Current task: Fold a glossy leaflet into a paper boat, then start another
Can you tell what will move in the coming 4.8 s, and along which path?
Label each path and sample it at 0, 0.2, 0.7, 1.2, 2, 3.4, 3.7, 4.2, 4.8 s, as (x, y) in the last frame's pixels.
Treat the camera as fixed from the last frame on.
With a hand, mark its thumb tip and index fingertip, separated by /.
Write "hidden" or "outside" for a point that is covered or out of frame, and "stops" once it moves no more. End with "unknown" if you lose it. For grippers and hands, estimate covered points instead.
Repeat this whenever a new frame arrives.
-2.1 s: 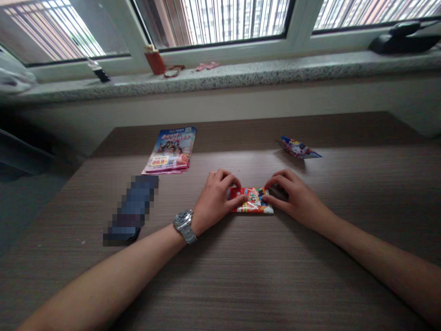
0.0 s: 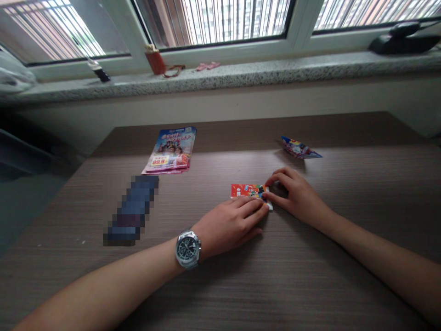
right hand: (265, 193)/(267, 188) (265, 193)/(267, 188) (265, 193)/(267, 188) (266, 193)/(267, 188) (265, 193)/(267, 188) (271, 202)/(263, 191) (272, 204)/(262, 191) (272, 207)/(263, 192) (271, 208)/(262, 186)

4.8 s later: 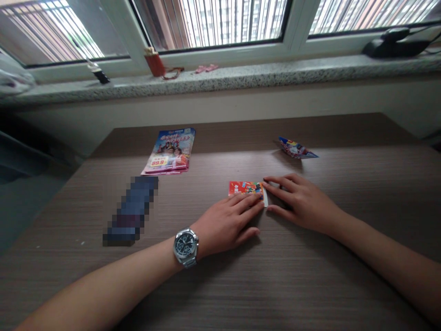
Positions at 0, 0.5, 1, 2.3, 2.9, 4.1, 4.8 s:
red and white folded leaflet: (248, 191) (246, 186) (246, 185) (255, 180) (251, 182) (252, 183) (255, 184)
left hand: (260, 232)/(266, 205) (256, 223)/(263, 198) (254, 225)/(260, 199) (254, 219)/(261, 193) (257, 218)/(262, 193) (242, 199)/(244, 194) (246, 207)/(252, 202)
right hand: (270, 208)/(260, 186) (264, 214)/(255, 184) (263, 222)/(256, 185) (272, 188)/(265, 177) (268, 190)/(261, 182) (269, 190)/(261, 180) (274, 186)/(268, 183)

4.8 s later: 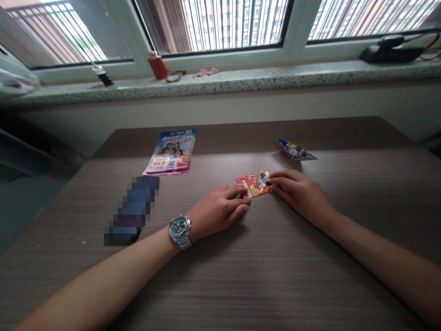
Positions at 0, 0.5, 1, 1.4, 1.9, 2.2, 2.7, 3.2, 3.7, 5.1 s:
red and white folded leaflet: (254, 185) (255, 189) (253, 191) (255, 190) (255, 193) (256, 195) (257, 198) stops
left hand: (246, 208)/(252, 203) (247, 212)/(254, 210) (254, 232)/(265, 213) (258, 235)/(266, 209) (259, 237)/(267, 212) (260, 241)/(269, 215) (261, 243)/(272, 217) (258, 225)/(268, 203) (255, 221)/(264, 199) (252, 218)/(260, 196)
right hand: (273, 187)/(267, 184) (272, 189)/(265, 185) (268, 193)/(258, 183) (266, 196)/(267, 193) (268, 189)/(273, 191) (270, 186)/(273, 190) (271, 184)/(275, 187) (270, 183)/(275, 187) (270, 191)/(274, 192) (273, 223)/(276, 217)

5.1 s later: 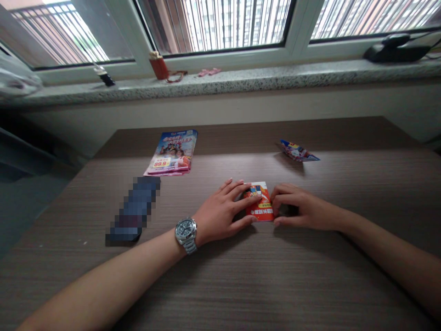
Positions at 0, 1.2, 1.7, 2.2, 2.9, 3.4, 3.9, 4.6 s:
red and white folded leaflet: (259, 201) (258, 200) (257, 200) (259, 200) (259, 197) (257, 193) (256, 194) (253, 189)
left hand: (254, 219)/(261, 198) (247, 214)/(253, 193) (246, 204)/(249, 198) (242, 203)/(252, 183) (237, 197)/(246, 193) (242, 202)/(245, 189) (248, 213)/(257, 200) (249, 213)/(256, 195)
right hand: (275, 225)/(278, 219) (272, 214)/(258, 199) (275, 207)/(262, 201) (277, 201)/(266, 197) (274, 199)/(267, 175) (273, 199)/(263, 184) (276, 197)/(261, 189) (270, 215)/(258, 201)

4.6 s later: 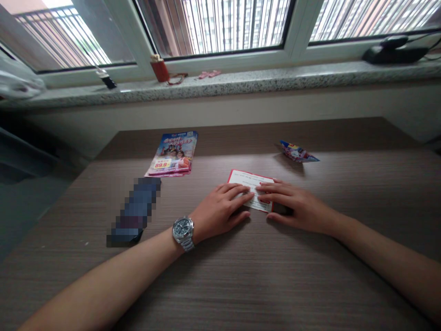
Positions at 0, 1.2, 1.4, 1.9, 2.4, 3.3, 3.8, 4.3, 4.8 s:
left hand: (249, 214)/(256, 196) (248, 215)/(256, 200) (251, 223)/(260, 206) (256, 227)/(262, 212) (256, 230)/(267, 212) (254, 227)/(263, 207) stops
right hand: (270, 216)/(258, 202) (275, 206)/(265, 206) (275, 204)/(266, 203) (270, 196)/(267, 189) (267, 195)/(266, 191) (270, 204)/(257, 195) (271, 206)/(257, 195) (272, 206)/(256, 193) (271, 210)/(256, 197)

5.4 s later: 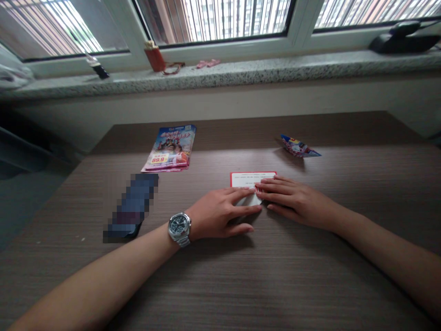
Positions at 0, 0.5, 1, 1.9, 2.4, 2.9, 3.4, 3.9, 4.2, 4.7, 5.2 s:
right hand: (271, 207)/(254, 195) (272, 208)/(255, 196) (272, 208)/(255, 195) (271, 208)/(255, 195) (272, 208)/(256, 197) (271, 208)/(256, 197) (273, 206)/(260, 198) (272, 207)/(259, 203) (276, 206)/(262, 199) (282, 189)/(274, 183) (282, 188)/(274, 179)

